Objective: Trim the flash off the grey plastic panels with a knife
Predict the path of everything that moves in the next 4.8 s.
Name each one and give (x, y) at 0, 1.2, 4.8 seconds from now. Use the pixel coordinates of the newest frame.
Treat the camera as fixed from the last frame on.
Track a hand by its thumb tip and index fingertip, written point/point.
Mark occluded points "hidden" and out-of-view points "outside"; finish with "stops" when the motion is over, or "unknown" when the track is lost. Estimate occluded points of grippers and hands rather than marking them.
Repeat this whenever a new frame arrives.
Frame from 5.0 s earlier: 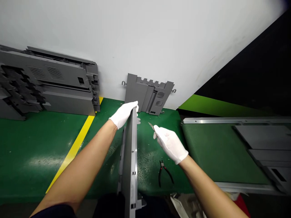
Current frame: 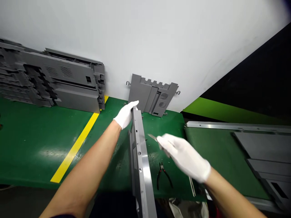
slim trimming knife: (157, 141) (141, 121) hidden
right hand: (158, 140)/(166, 154) (138, 119)/(150, 123) unknown

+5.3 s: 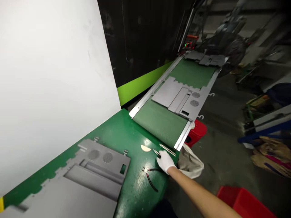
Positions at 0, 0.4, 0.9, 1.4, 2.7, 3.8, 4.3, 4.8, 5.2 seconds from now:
grey plastic panel: hidden hidden outside outside outside outside outside (119, 196) outside
red and black side cutters: (151, 176) (150, 176) (145, 184) (144, 185) (145, 185) (147, 181) (167, 196) (162, 188) (131, 180)
right hand: (158, 159)/(159, 157) (160, 188)/(155, 170) (159, 191)/(154, 186) (159, 192)/(154, 187) (153, 187)/(152, 184) (155, 184)/(155, 182) (172, 195)/(171, 198) (169, 187)/(170, 192) (133, 177)/(138, 182)

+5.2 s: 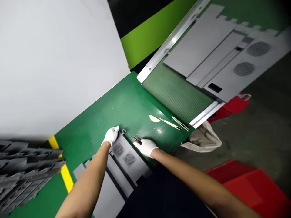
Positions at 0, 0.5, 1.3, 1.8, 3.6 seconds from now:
grey plastic panel: (114, 179) (111, 175) (110, 175) (111, 175) (108, 173)
red and black side cutters: (137, 141) (128, 138) (129, 139) (126, 137) (132, 135)
left hand: (120, 127)/(119, 133) (119, 128)/(119, 133) (119, 128)/(120, 133) (120, 128)/(121, 132) (107, 120)/(109, 123)
right hand: (135, 143)/(140, 146) (125, 141)/(133, 144) (127, 140)/(134, 144) (124, 139)/(132, 142) (129, 135)/(136, 141)

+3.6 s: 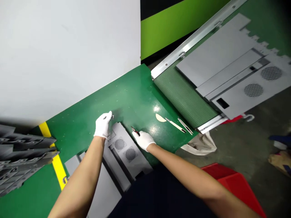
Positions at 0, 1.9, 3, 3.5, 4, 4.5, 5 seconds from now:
grey plastic panel: (109, 170) (122, 164) (143, 167) (138, 164) (144, 165) (152, 166) (152, 166)
red and black side cutters: (136, 131) (170, 156) (161, 147) (162, 147) (161, 149) (161, 151) (177, 156)
left hand: (113, 113)/(114, 116) (100, 161)/(95, 168) (168, 139)/(159, 142) (166, 144)/(156, 143) unknown
right hand: (134, 132)/(139, 138) (168, 157)/(171, 163) (161, 149)/(165, 151) (161, 149)/(165, 151) (161, 150)/(165, 153) (161, 152)/(164, 155) (177, 157)/(175, 164)

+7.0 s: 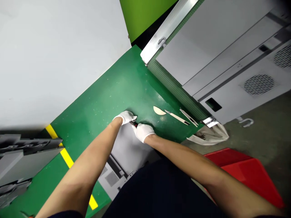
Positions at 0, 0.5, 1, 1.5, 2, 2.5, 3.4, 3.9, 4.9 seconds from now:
grey plastic panel: (124, 157) (125, 159) (119, 159) (119, 159) (129, 150) (86, 198) outside outside outside
slim trimming knife: (177, 117) (177, 117) (177, 117) (177, 117) (177, 117) (169, 114) outside outside outside
red and black side cutters: (135, 124) (136, 124) (138, 123) (153, 131) (169, 141) (162, 139) stops
left hand: (137, 118)/(132, 122) (139, 117)/(135, 121) (116, 111)/(117, 113) (211, 143)/(203, 144) (129, 116)/(126, 118) (14, 150)/(21, 169) outside outside outside
right hand: (133, 126)/(140, 129) (133, 125)/(140, 129) (138, 124)/(143, 129) (174, 143)/(172, 150) (172, 147)/(175, 148) (178, 119)/(174, 120) outside outside outside

